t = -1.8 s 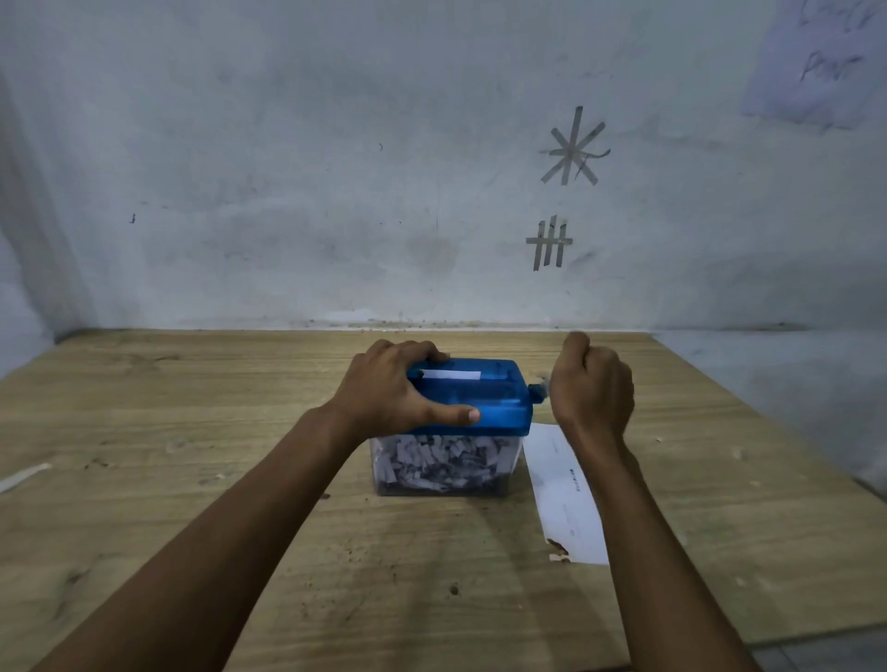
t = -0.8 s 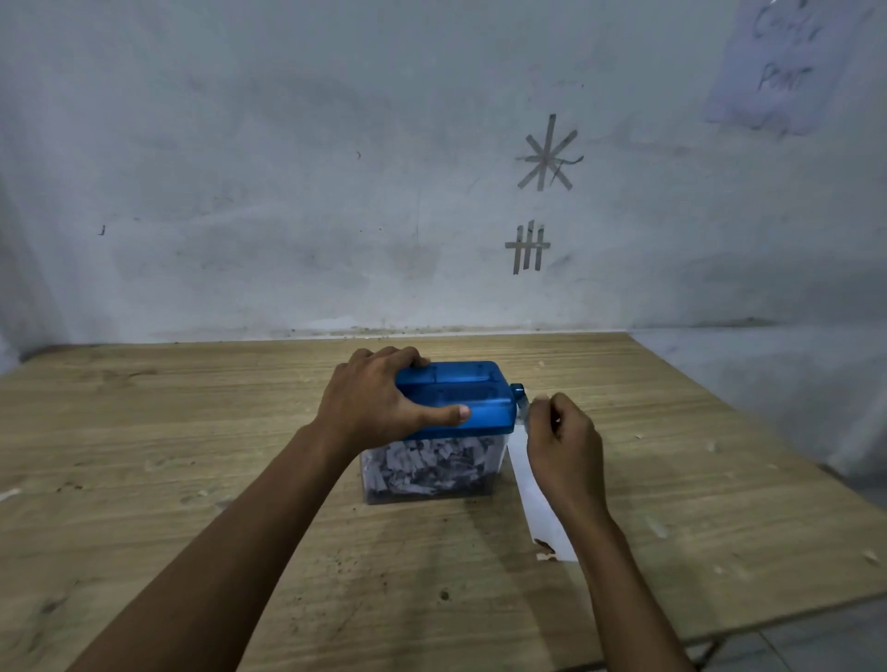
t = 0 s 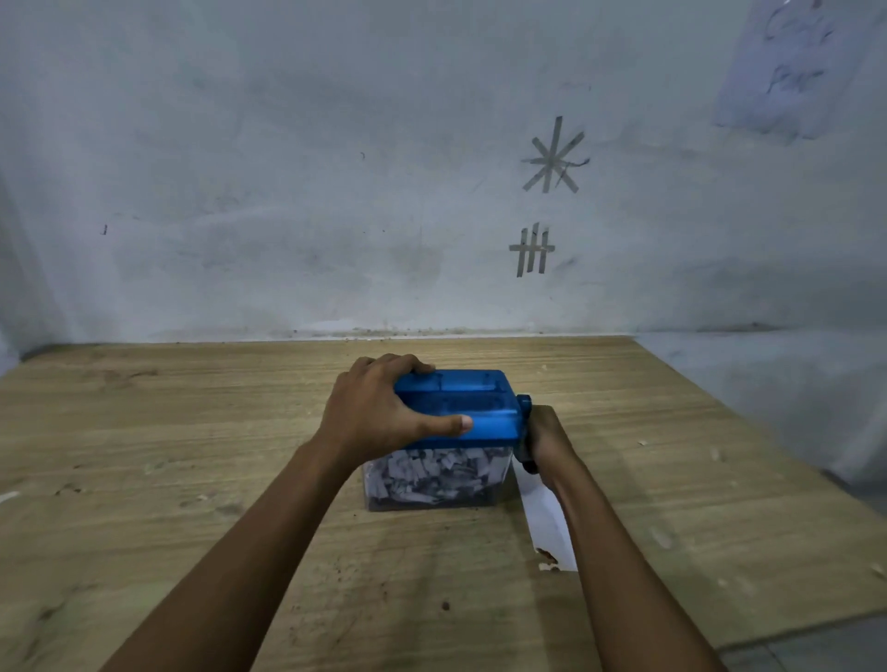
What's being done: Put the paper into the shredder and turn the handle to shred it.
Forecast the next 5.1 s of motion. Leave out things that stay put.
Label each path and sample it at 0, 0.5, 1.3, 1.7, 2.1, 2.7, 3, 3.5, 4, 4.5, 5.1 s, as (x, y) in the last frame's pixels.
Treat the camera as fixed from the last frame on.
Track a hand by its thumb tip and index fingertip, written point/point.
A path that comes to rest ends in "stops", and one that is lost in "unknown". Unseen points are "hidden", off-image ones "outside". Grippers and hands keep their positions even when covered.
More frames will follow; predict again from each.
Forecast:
white paper slip with torn corner: (545, 510) (560, 510) (609, 518) (620, 411) (577, 370) (480, 350) (464, 356) (458, 362) (451, 366) stops
left hand: (470, 419)/(434, 372) (472, 416)/(436, 369) (475, 424)/(437, 369) (549, 390)/(533, 384) (519, 368)/(529, 345) (451, 352)/(457, 329) (442, 362)/(443, 332) (442, 368)/(436, 342) (468, 382)/(430, 361) (476, 396)/(427, 370) (480, 408)/(428, 369)
right hand: (525, 423)/(512, 429) (553, 461)/(578, 474) (598, 472)/(630, 439) (593, 371)/(631, 333) (598, 339)/(611, 322) (523, 411)/(517, 421) (527, 396)/(516, 436) (511, 400)/(541, 413) (517, 362)/(527, 398) (526, 355)/(522, 374) (502, 378)/(498, 386)

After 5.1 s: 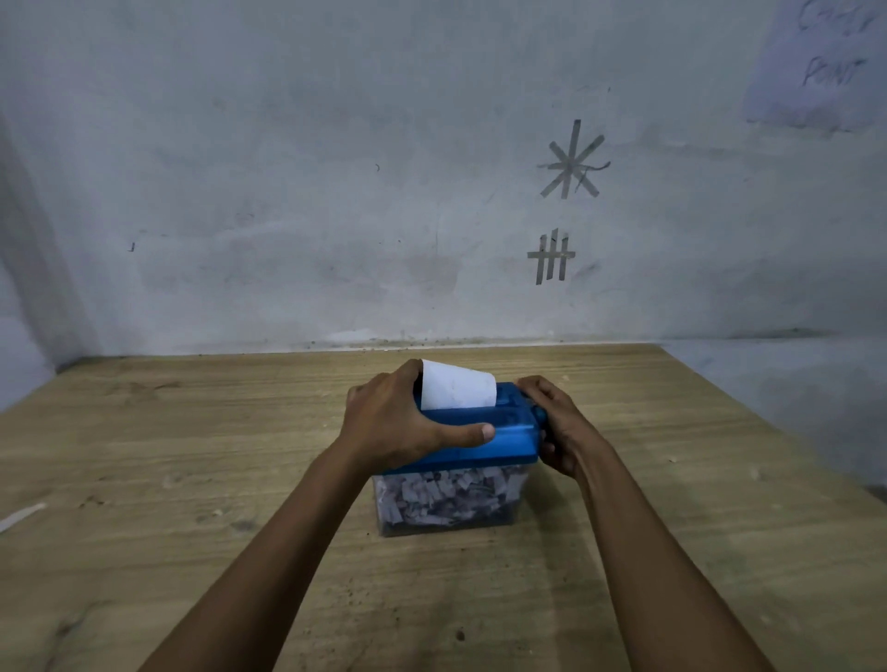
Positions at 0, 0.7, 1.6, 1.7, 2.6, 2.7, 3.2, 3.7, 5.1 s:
blue hand-crank paper shredder: (455, 457) (456, 462) (459, 461) (455, 463) (460, 474) (459, 471) (458, 462) (461, 469) (425, 463)
white paper slip with torn corner: (457, 387) (462, 387) (469, 389) (466, 390) (490, 383) stops
left hand: (490, 427)/(437, 384) (493, 424)/(432, 390) (494, 430)/(438, 384) (495, 428)/(437, 385) (492, 438)/(448, 394) (492, 439)/(447, 398) (499, 435)/(455, 382) (503, 438)/(457, 389) (465, 442)/(429, 388)
right hand: (515, 393)/(510, 401) (566, 432)/(558, 444) (521, 421)/(505, 426) (524, 432)/(508, 438) (555, 358)/(546, 391) (536, 355)/(538, 394) (529, 434)/(517, 445) (557, 480)/(556, 465) (510, 435)/(501, 465)

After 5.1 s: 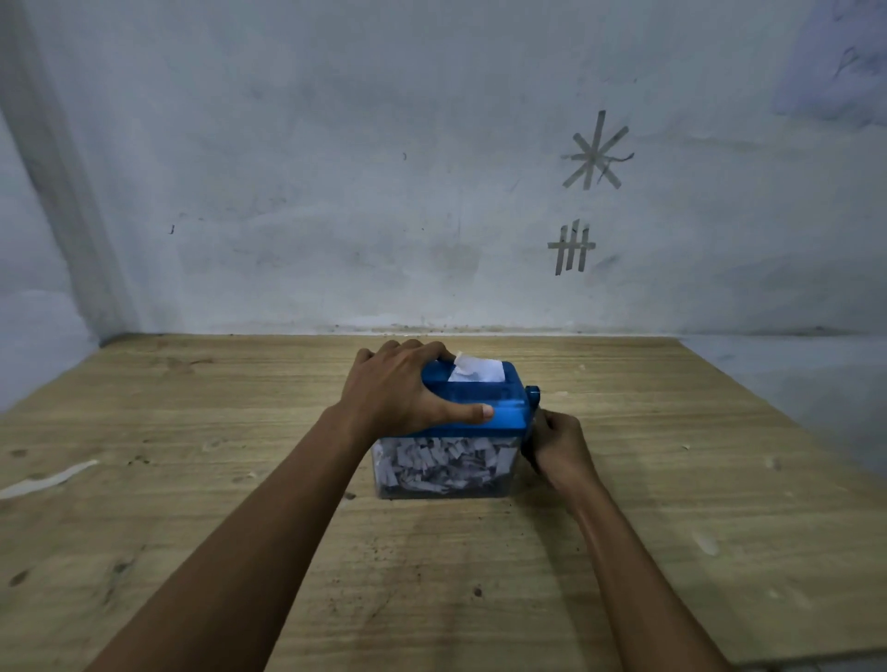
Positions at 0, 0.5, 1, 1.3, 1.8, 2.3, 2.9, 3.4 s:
right hand: (528, 412)/(519, 439) (552, 417)/(550, 403) (527, 332)/(530, 372) (525, 414)/(510, 424) (545, 429)/(536, 437) (530, 320)/(529, 351) (524, 395)/(500, 417) (529, 404)/(506, 425)

